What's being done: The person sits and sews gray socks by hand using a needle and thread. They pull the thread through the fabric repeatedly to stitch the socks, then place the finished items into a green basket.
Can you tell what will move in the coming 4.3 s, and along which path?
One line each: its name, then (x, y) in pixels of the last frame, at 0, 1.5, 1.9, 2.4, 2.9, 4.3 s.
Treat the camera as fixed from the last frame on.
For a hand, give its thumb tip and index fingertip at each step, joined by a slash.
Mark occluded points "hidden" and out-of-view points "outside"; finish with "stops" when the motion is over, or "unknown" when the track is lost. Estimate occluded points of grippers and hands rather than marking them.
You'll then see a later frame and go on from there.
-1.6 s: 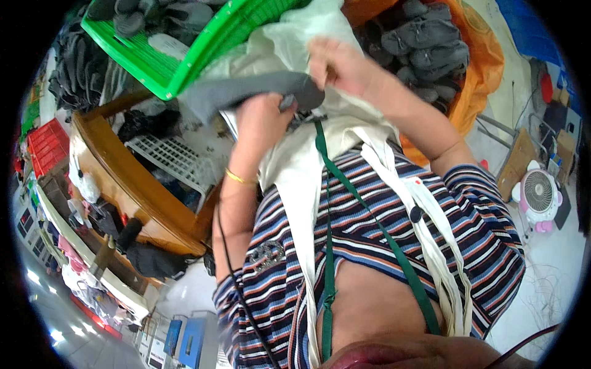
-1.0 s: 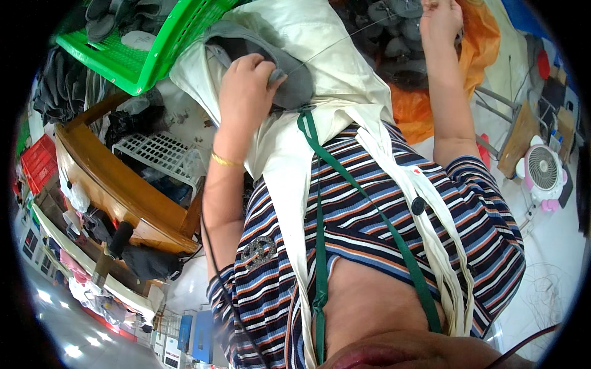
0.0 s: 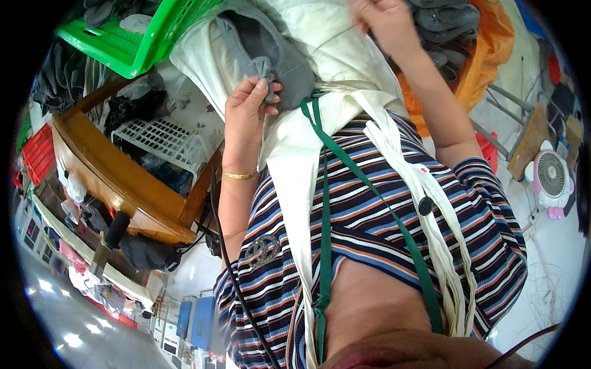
gray fabric slipper with bow: (266, 55) (257, 43) (252, 45) (251, 45) (254, 40) (261, 57)
sewing needle with thread: (351, 11) (283, 71) (281, 70) (273, 69) (274, 54) outside
left hand: (263, 80)/(272, 78) (266, 74)/(266, 70) (271, 75)/(271, 71) (276, 77)/(275, 71) (272, 73)/(274, 69) (277, 95)/(274, 87)
right hand: outside (288, 73)/(286, 73) (282, 75)/(280, 73) (276, 72)/(272, 61) (278, 53)/(281, 49) unknown

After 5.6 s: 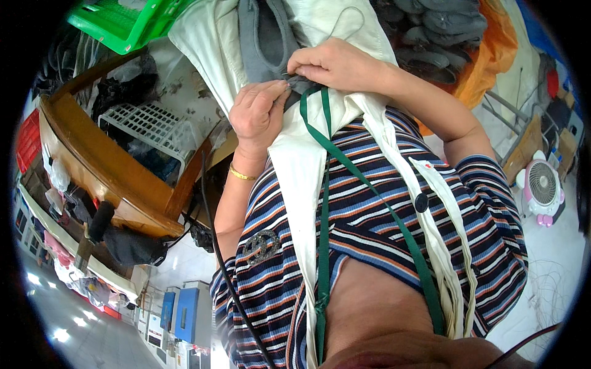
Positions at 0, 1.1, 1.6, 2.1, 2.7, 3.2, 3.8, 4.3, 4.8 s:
gray fabric slipper with bow: (268, 48) (266, 56) (273, 47) (268, 49) (269, 49) (270, 47) (266, 45) (266, 62) (274, 47)
sewing needle with thread: (287, 74) (254, 32) (273, 55) (289, 77) (288, 77) (285, 76) (279, 74) (247, 34) (262, 46)
right hand: (300, 71)/(293, 68) (255, 34)/(256, 46) unknown

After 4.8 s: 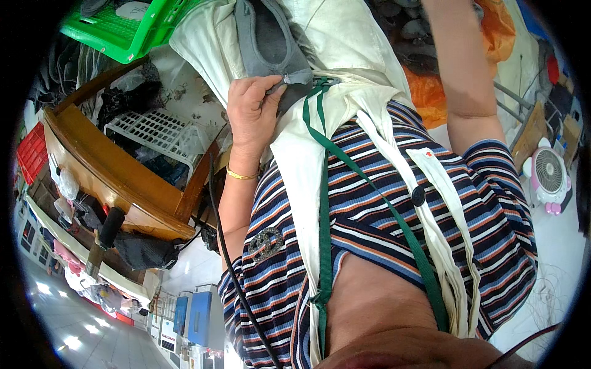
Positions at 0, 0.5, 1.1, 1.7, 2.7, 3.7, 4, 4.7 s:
gray fabric slipper with bow: (272, 50) (263, 51) (274, 51) (270, 63) (250, 40) (235, 60) (245, 64) (258, 66)
sewing needle with thread: (259, 50) (272, 59) (281, 32) (235, 45) (294, 4) (215, 12) (215, 32) (254, 44)
left hand: (279, 89)/(277, 78) (276, 89)/(274, 78) (281, 88)/(278, 78) (282, 90)/(280, 82) (246, 93)/(241, 93) (210, 53)/(199, 58) (225, 61)/(212, 59) (238, 58)/(227, 58)

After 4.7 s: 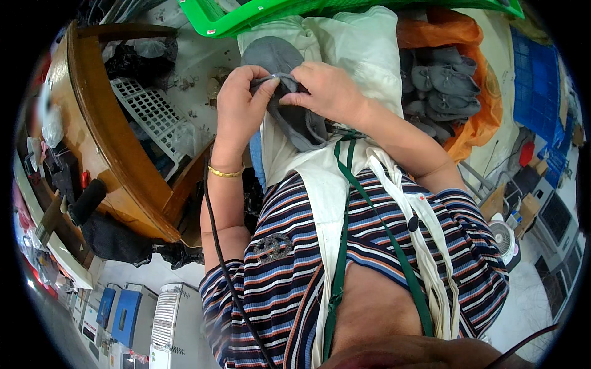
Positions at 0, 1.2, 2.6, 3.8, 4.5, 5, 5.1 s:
gray fabric slipper with bow: (286, 96) (286, 82) (279, 88) (280, 88) (275, 92) (284, 92) (284, 93)
sewing needle with thread: (290, 76) (302, 77) (276, 68) (271, 64) (268, 65) (265, 56) (262, 55)
left hand: (274, 81)/(265, 77) (277, 61)/(265, 60) (259, 60)/(256, 61) (257, 60)/(258, 63) (254, 64)/(257, 65) (263, 60)/(262, 65) (264, 60)/(263, 63)
right hand: (289, 93)/(300, 81) (312, 90)/(310, 90) (289, 77)/(284, 75) (280, 70)/(279, 65) (277, 69)/(278, 64) (275, 54)/(278, 53) (270, 54)/(272, 53)

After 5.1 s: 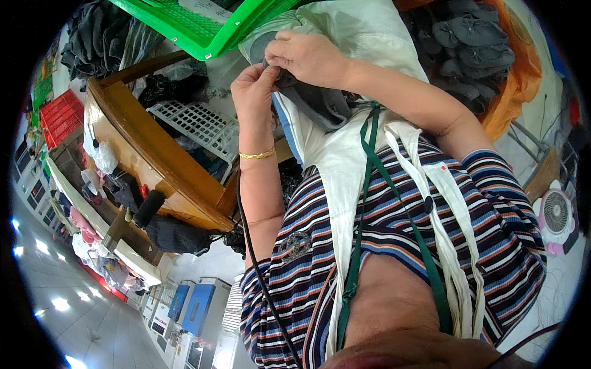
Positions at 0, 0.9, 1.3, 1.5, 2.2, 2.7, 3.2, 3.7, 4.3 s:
gray fabric slipper with bow: (303, 89) (301, 79) (301, 78) (301, 76) (305, 77) (309, 79) (318, 92) (331, 102) (327, 100)
sewing needle with thread: (268, 61) (414, 1) (302, 40) (304, 43) (271, 18) (307, 15) (313, 56) (368, 63) (348, 65)
left hand: (273, 64)/(275, 66) (268, 60)/(269, 67) (267, 68)/(265, 79) (268, 63)/(262, 67) (290, 69)/(268, 54) (285, 65)/(278, 50) (310, 44)/(314, 31) (321, 60)/(318, 63) (325, 71)/(324, 76)
right hand: (274, 59)/(276, 57) outside (312, 47)/(310, 41) (310, 52)/(313, 45) (275, 23)/(284, 20) (298, 13)/(308, 35) (325, 29)/(332, 51) (372, 68)/(373, 65) (356, 66)/(352, 62)

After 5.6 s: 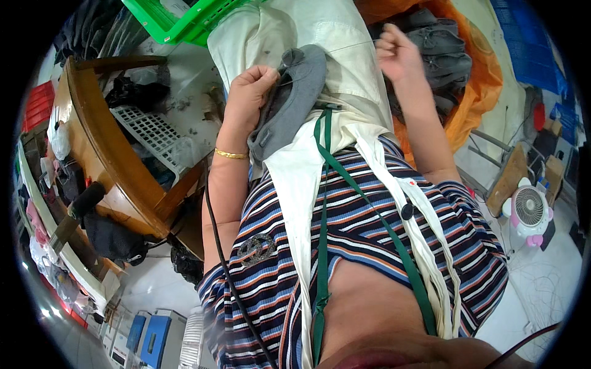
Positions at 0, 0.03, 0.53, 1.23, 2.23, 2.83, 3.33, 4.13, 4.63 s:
sewing needle with thread: (382, 29) (396, 31) (426, 47) (440, 59) (291, 62) (285, 66) (421, 14) (345, 30) (298, 49)
left hand: (274, 72)/(277, 75) (274, 72)/(276, 75) (290, 70)/(271, 77) (288, 62)/(279, 50) (283, 71)/(284, 76) (291, 71)/(293, 73) (292, 71)/(291, 70) (295, 61)/(291, 59) (283, 57)/(278, 57)
right hand: (388, 26)/(392, 34) (400, 29)/(404, 37) (429, 47)/(427, 48) (448, 55)/(447, 53) (302, 64)/(302, 61) (295, 60)/(294, 59) (448, 12)/(445, 16) outside (311, 58)/(313, 55)

